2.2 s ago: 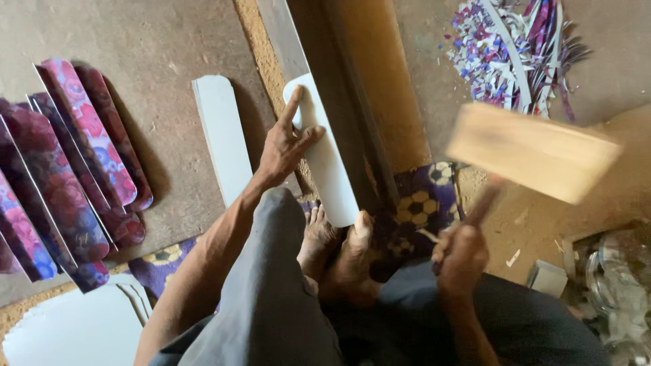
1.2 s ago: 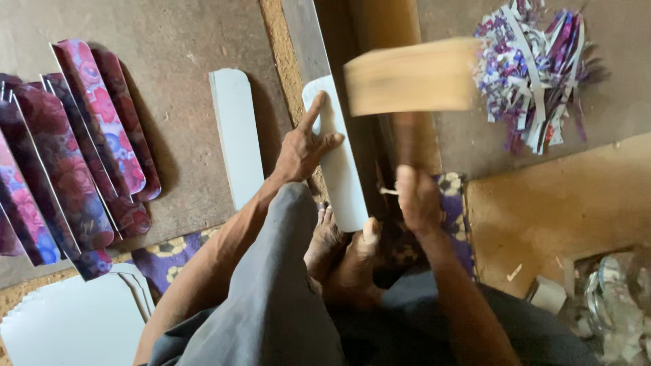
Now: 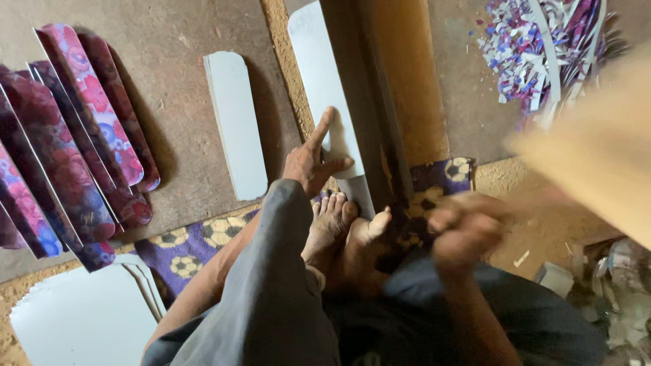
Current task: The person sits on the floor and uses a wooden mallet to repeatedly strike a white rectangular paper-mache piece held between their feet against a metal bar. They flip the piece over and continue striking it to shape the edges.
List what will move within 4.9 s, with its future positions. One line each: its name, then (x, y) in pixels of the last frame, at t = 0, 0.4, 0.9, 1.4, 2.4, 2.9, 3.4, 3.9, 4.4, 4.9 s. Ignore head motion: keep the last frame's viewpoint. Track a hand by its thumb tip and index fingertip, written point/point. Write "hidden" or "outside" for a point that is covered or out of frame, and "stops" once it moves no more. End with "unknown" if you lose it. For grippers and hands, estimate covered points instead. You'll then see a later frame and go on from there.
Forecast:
wooden mallet: (595, 163) (450, 151) (442, 163) (408, 161) (611, 300) (634, 268) (399, 164) (431, 154) (431, 155) (407, 97)
white strip with floral reverse: (323, 89) (323, 93) (323, 94) (319, 87) (322, 83) (322, 83) (318, 83) (325, 103) (334, 129) (341, 137)
left hand: (350, 166)/(326, 109) (351, 168)/(327, 110) (346, 162)/(315, 115) (339, 156)/(329, 126) (340, 153)/(332, 127) (338, 152)/(333, 132) (339, 151)/(334, 133) (342, 170)/(344, 159) (340, 171)/(323, 153) (321, 71)/(325, 59)
right hand: (503, 231)/(476, 213) (496, 221)/(462, 223) (427, 229)/(419, 240) (413, 227)/(406, 229) (543, 298)/(513, 262) (509, 282)/(484, 259) (424, 233)/(424, 238) (428, 223)/(422, 233) (428, 230)/(424, 244) (413, 181)/(405, 194)

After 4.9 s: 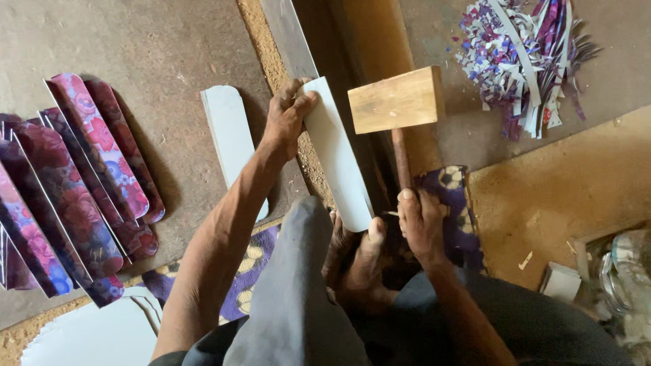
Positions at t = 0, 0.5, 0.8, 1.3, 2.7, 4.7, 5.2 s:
wooden mallet: (396, 112) (429, 82) (629, 118) (489, 70) (438, 144) hidden hidden
white strip with floral reverse: (337, 155) (338, 156) (339, 157) (338, 156) (329, 160) (344, 94) (324, 84)
left hand: (312, 94)/(315, 83) (313, 95)/(316, 84) (313, 96)/(317, 84) (314, 94)/(317, 84) (312, 77)/(313, 88) (344, 70)/(334, 48) (341, 64)/(336, 48)
right hand: (410, 191)/(404, 205) (437, 176)/(429, 173) (494, 185)/(462, 181) (436, 162)/(430, 160) (432, 228)/(423, 235) unknown

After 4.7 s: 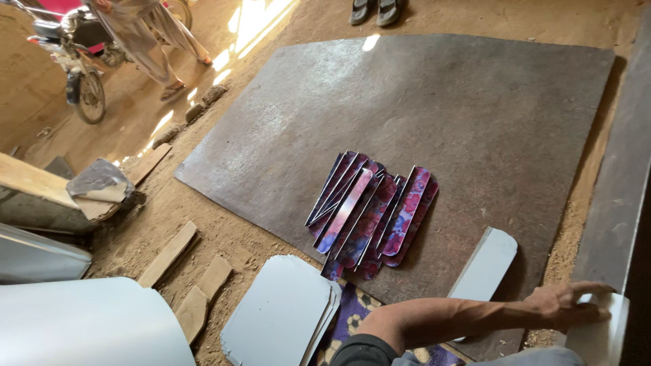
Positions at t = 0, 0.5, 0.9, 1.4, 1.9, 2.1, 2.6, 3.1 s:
white strip with floral reverse: (605, 336) (589, 307) (605, 349) outside outside outside stops
left hand: (628, 316)/(627, 289) (632, 308)/(634, 292) (614, 309)/(618, 283) (570, 313)/(570, 291) (571, 316)/(572, 285) (570, 313)/(568, 283) (571, 316)/(565, 283) (567, 317)/(558, 284)

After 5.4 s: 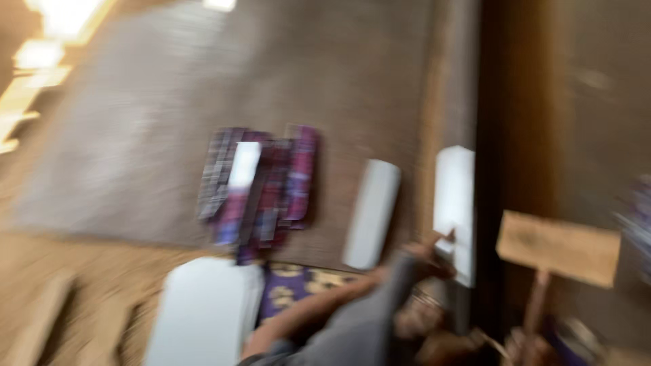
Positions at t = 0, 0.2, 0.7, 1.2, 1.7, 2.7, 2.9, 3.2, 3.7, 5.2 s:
wooden mallet: (555, 256) outside outside (636, 326) outside (548, 305) outside outside (528, 217) hidden
white strip with floral reverse: (455, 208) (441, 214) (436, 213) (438, 211) (439, 216) (437, 234) (437, 234) (439, 238) (439, 241) (485, 129)
left hand: (457, 268)/(450, 216) (438, 285)/(434, 229) (440, 281)/(430, 223) (439, 281)/(427, 224) (436, 284)/(428, 230) (438, 233)/(436, 231) (439, 238)/(436, 233) (441, 238)/(437, 237) (441, 241)/(435, 238) (476, 162)/(452, 122)
right hand: (552, 319)/(541, 335) outside outside outside outside outside outside (569, 349)/(534, 349) (528, 303)/(506, 321) unknown

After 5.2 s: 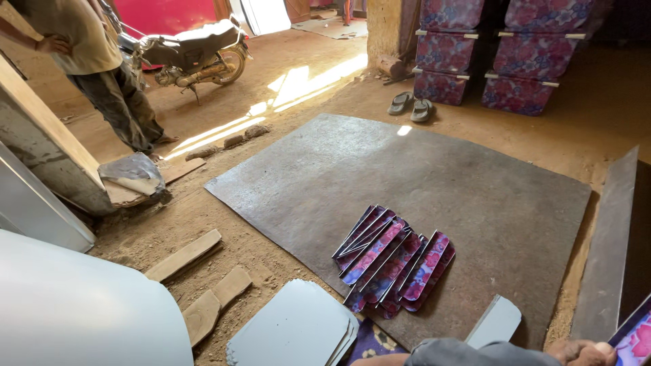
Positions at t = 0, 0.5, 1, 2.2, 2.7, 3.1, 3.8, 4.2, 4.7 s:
white strip with floral reverse: (636, 336) (619, 334) (610, 331) (478, 284) (559, 329) (500, 329) (499, 347) (543, 339) (488, 311)
left hand: (620, 362)/(591, 311) outside/(582, 318) outside/(575, 327) (460, 329)/(462, 329) outside (491, 332)/(507, 364) (486, 343)/outside outside/(517, 363) (446, 346)/(450, 336)

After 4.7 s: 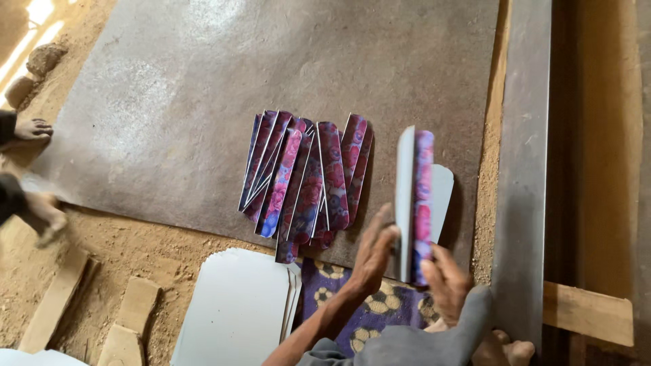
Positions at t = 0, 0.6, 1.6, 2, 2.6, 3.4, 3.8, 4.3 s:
white strip with floral reverse: (423, 203) (350, 183) (362, 177) stops
white strip with floral reverse: (405, 201) (316, 178) (329, 182) stops
stack of flat white strips: (439, 203) (439, 203) (456, 225) (459, 237) (456, 252) (425, 256) (430, 224) (430, 224)
flat white strip with floral reverse: hidden hidden hidden hidden hidden (434, 248) (454, 236) (526, 271)
left hand: (393, 230)/(394, 210) (308, 204)/(314, 204) (436, 247)/(428, 228) (432, 262)/(422, 237) (420, 262)/(415, 237) (396, 253)/(404, 243) (392, 221)/(381, 196) (589, 317)/(607, 287)
right hand: (416, 292)/(424, 260) (358, 231)/(354, 224) (427, 284)/(424, 266) (426, 294)/(424, 274) (425, 296)/(417, 280) (426, 302)/(417, 283) (436, 303)/(452, 280) (475, 306)/(541, 299)

